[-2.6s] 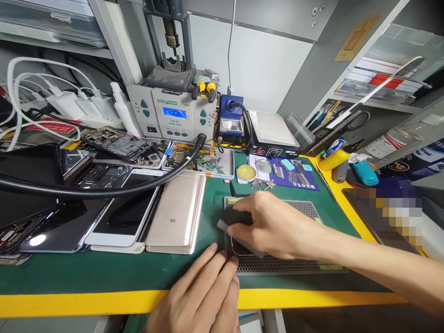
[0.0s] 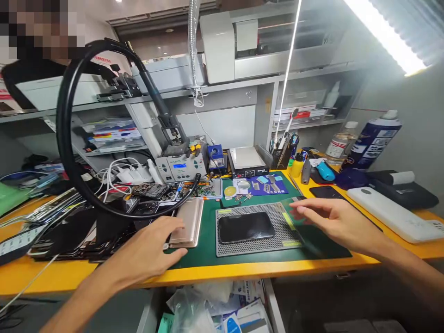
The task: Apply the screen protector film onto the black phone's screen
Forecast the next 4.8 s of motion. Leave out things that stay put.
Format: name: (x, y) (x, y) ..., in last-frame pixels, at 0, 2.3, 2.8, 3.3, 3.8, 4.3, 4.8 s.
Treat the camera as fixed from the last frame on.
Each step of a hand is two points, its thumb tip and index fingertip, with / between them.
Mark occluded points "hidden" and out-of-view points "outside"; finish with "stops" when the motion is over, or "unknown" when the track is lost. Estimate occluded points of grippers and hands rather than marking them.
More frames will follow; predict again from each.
black phone: (246, 227) (246, 227) (246, 227) (246, 227) (245, 224) (226, 186) (216, 198)

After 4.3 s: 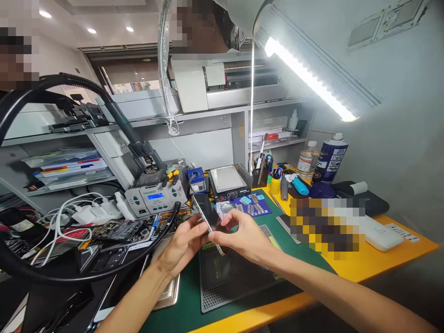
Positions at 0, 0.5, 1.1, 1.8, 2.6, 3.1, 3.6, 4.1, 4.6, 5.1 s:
black phone: (207, 217) (196, 233) (199, 236) (200, 232) stops
left hand: (209, 223)/(216, 214) (182, 226)/(204, 219) (186, 230)/(206, 225) (198, 226)/(204, 219) (199, 229)/(198, 213) (202, 230)/(199, 214) (204, 233)/(199, 215) stops
right hand: (209, 237)/(222, 227) (221, 238)/(215, 244) (217, 262)/(205, 260) (217, 259)/(210, 261) (216, 256)/(211, 262) (217, 257)/(214, 265) (219, 259)/(217, 268) (221, 261)/(218, 271) stops

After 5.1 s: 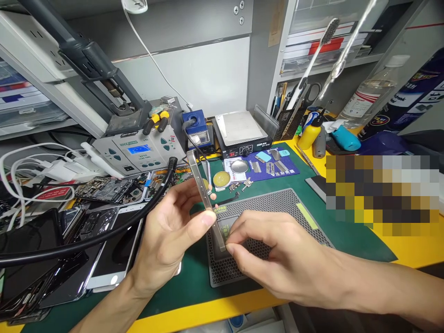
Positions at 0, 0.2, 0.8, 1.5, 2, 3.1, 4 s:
black phone: (207, 200) (208, 201) (208, 202) (210, 203) (208, 206) (196, 207) (228, 265)
left hand: (212, 210)/(203, 180) (212, 211)/(203, 182) (213, 210)/(204, 184) (213, 212)/(205, 184) (210, 215)/(208, 185) (166, 200)/(209, 186) (219, 280)/(226, 216)
right hand: (241, 248)/(233, 261) (240, 249)/(233, 262) (240, 250)/(234, 262) (240, 252)/(234, 262) (247, 254)/(240, 262) (325, 167)/(327, 192) outside/(270, 212)

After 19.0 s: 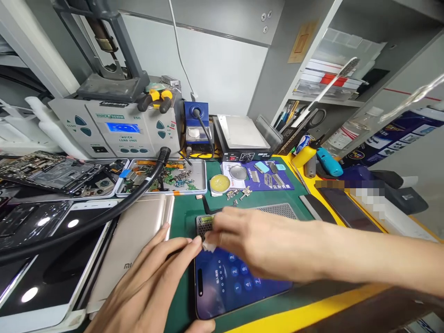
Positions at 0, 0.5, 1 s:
small white wipe: (209, 243) (267, 234) (252, 238)
right hand: (230, 249)/(218, 247) (281, 236)/(267, 243) (258, 236)/(259, 255)

